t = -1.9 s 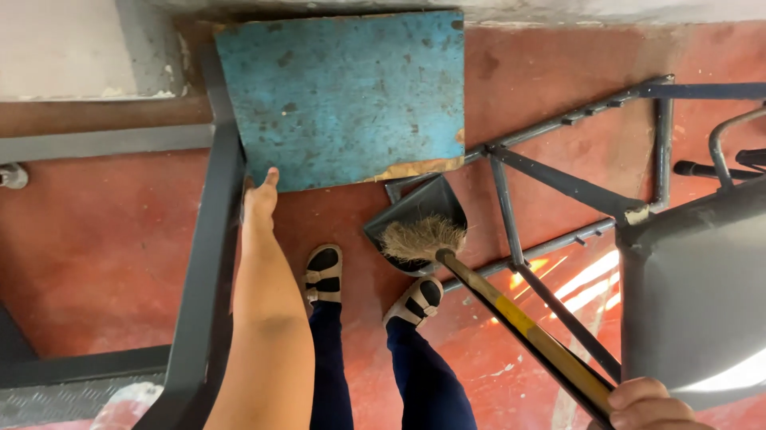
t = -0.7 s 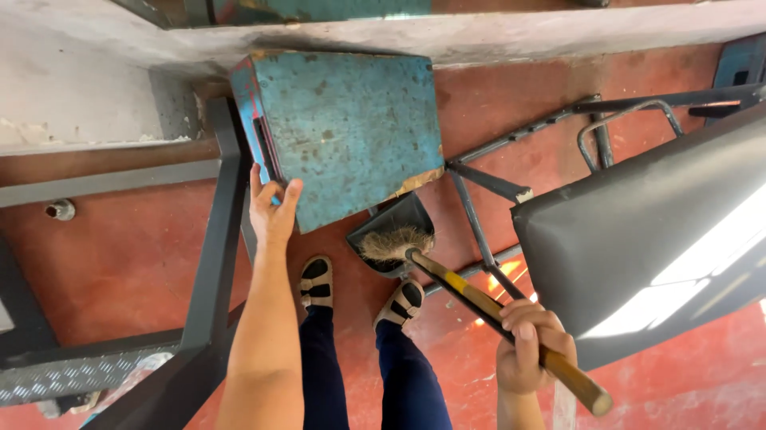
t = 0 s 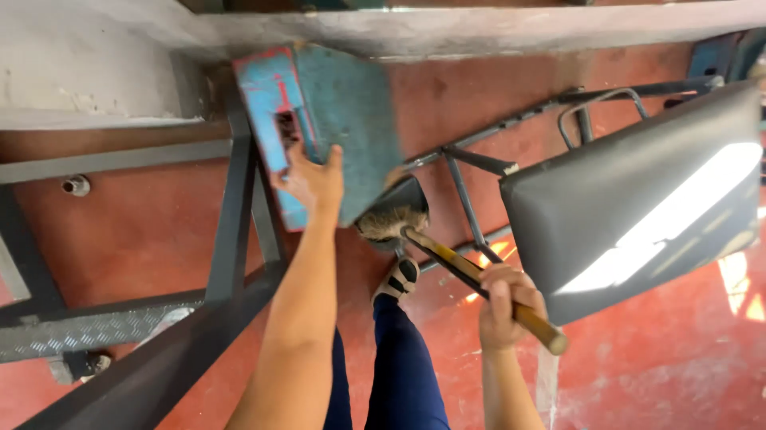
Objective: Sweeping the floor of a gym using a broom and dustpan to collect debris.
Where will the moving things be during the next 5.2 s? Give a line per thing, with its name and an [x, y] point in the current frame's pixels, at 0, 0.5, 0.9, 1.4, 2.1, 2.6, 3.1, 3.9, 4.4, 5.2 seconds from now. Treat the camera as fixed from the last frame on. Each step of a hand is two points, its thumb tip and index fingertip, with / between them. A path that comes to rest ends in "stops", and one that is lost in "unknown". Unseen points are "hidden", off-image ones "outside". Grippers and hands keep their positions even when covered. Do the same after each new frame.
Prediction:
blue and red crate with board top: [316, 134] [239, 136] [235, 129] [384, 141] [384, 141] [384, 141] [384, 141] [368, 117] [363, 121] [359, 121]
broom with yellow wooden handle: [449, 259] [447, 275] [461, 325] outside outside outside [678, 398] [558, 241] [551, 238] [541, 235]
black long-handled dustpan: [401, 203] [402, 210] [415, 250] outside outside outside [645, 342] [515, 195] [504, 188] [486, 175]
left hand: [338, 153]/[306, 149] [273, 146]/[232, 136] [267, 154]/[213, 118] [387, 335]/[369, 291] [324, 403]/[306, 384] [408, 366]/[391, 343] [421, 251]/[405, 247] [453, 162]/[442, 166] [452, 154]/[436, 160] [394, 168]/[386, 174]
right hand: [504, 289]/[512, 307] [484, 324]/[498, 346] [505, 380]/[514, 406] outside outside outside outside [595, 301]/[608, 306] unknown

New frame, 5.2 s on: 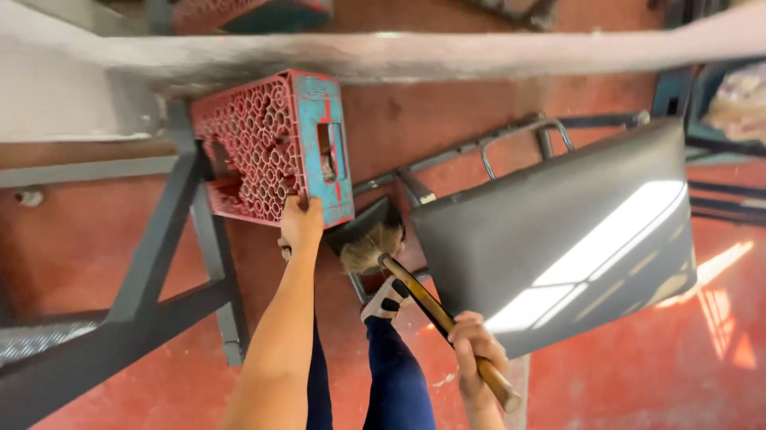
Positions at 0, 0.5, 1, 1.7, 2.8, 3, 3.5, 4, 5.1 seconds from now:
blue and red crate with board top: [273, 148] [164, 161] [101, 153] [95, 193] [149, 163] [119, 160] [128, 157] [149, 153] [178, 161]
broom with yellow wooden handle: [425, 301] [344, 295] [266, 289] outside outside outside [260, 400] outside outside
black long-handled dustpan: [369, 227] [286, 220] [205, 200] outside [256, 377] [223, 346] [162, 310] [111, 335] outside
left hand: [313, 199]/[308, 204] [109, 215]/[129, 230] [136, 202]/[79, 170] [269, 338]/[264, 305] [178, 280]/[142, 234] [147, 272]/[99, 236] [160, 273]/[110, 240] [180, 278]/[145, 238] outside
right hand: [458, 342]/[465, 360] [388, 352]/[392, 384] [304, 355]/[321, 390] outside outside outside outside outside outside

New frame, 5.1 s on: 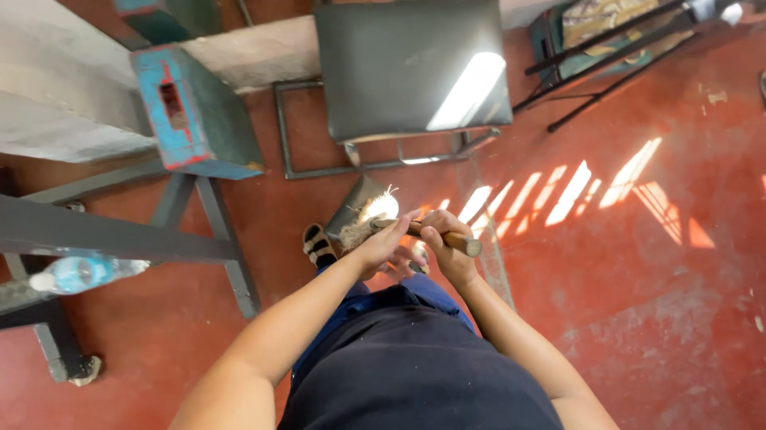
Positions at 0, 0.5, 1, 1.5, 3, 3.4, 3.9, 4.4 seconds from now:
broom with yellow wooden handle: [401, 226] [520, 254] [571, 190] [609, 119] [612, 58] [606, 79] [592, 163] [576, 281]
black long-handled dustpan: [359, 205] [520, 226] [583, 139] [599, 94] [600, 29] [598, 46] [600, 119] [584, 251]
left hand: [406, 212]/[416, 213] [533, 242]/[529, 258] [560, 216]/[560, 215] [563, 96]/[551, 117] [518, 53]/[510, 70] [503, 87]/[500, 97] [574, 161]/[574, 167] [568, 265]/[565, 262]
right hand: [424, 226]/[434, 243] [521, 263]/[540, 266] [572, 193]/[583, 208] [622, 115]/[629, 140] [632, 59]/[640, 86] [616, 85]/[623, 107] [605, 157]/[608, 171] [588, 274]/[595, 287]

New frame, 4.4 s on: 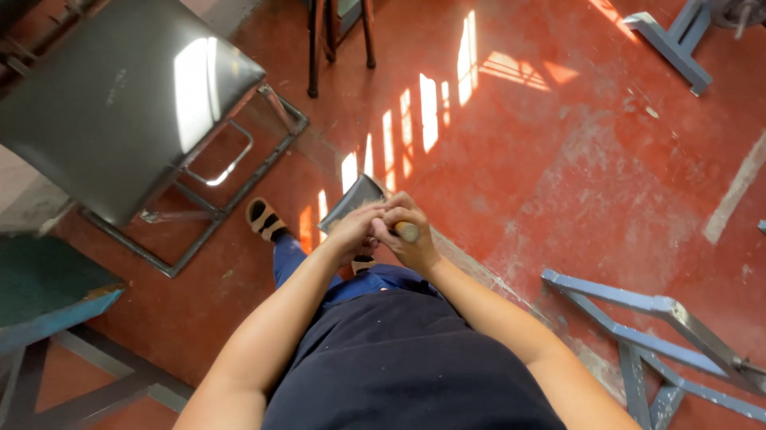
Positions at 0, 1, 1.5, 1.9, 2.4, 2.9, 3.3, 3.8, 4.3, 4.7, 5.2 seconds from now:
broom with yellow wooden handle: [389, 225] outside outside outside outside [120, 422] outside outside outside outside outside
black long-handled dustpan: [353, 201] [228, 420] outside outside outside outside outside outside outside outside outside
left hand: [385, 209]/[388, 205] outside outside outside outside outside outside outside outside outside outside
right hand: [374, 220]/[388, 228] outside/[259, 417] outside outside outside outside outside outside outside outside outside

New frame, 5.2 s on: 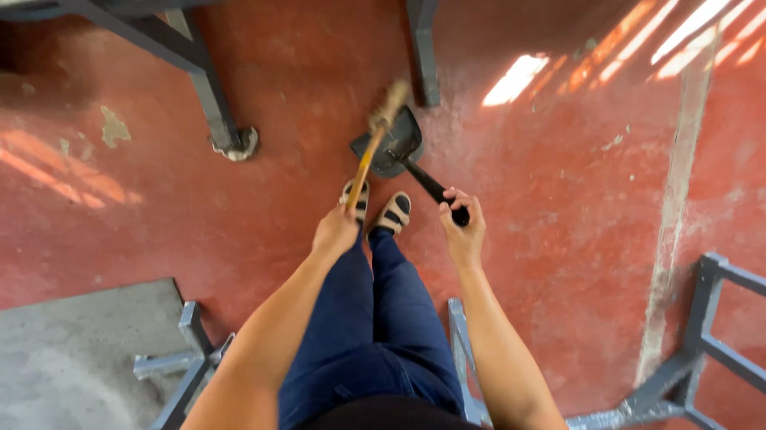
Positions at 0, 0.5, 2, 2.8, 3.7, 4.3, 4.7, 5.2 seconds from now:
broom with yellow wooden handle: [366, 161] [211, 68] outside outside [354, 98] [249, 90] [318, 172] [363, 223]
black long-handled dustpan: [396, 150] [372, 103] [370, 68] [390, 103] [422, 127] [424, 146] [431, 171] [421, 210]
left hand: [347, 222]/[346, 217] [233, 126]/[235, 120] [350, 34]/[346, 31] [284, 54]/[276, 68] [319, 150]/[319, 132] [252, 146]/[230, 135] [280, 236]/[264, 224] [321, 268]/[316, 262]
right hand: [443, 203]/[452, 211] [422, 162]/[431, 168] [413, 137]/[421, 144] [434, 199]/[441, 214] [464, 187]/[473, 193] [470, 216]/[488, 210] [476, 226]/[490, 219] [461, 245]/[473, 236]

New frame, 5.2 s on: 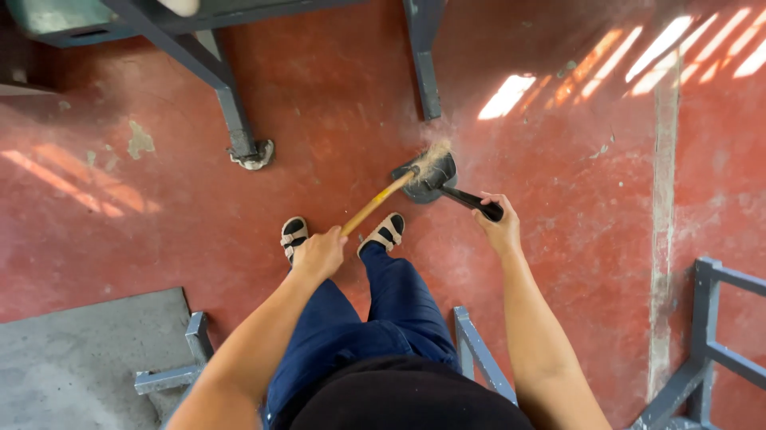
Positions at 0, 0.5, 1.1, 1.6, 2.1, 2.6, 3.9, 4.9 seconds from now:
broom with yellow wooden handle: [381, 198] [219, 218] [143, 246] [167, 253] [109, 220] [18, 146] [116, 184] [268, 205]
black long-handled dustpan: [434, 183] [351, 218] [185, 253] [170, 276] [171, 262] [161, 227] [176, 207] [317, 249]
left hand: [343, 239]/[337, 237] [186, 269]/[179, 272] [130, 315]/[122, 312] [162, 310]/[164, 323] [102, 285]/[104, 310] outside [89, 229]/[85, 213] [238, 239]/[233, 237]
right hand: [471, 213]/[482, 204] [384, 235]/[401, 223] [250, 242]/[266, 237] [242, 281]/[251, 277] [239, 274]/[244, 270] [194, 267]/[198, 263] [185, 268]/[195, 263] [333, 316]/[344, 317]

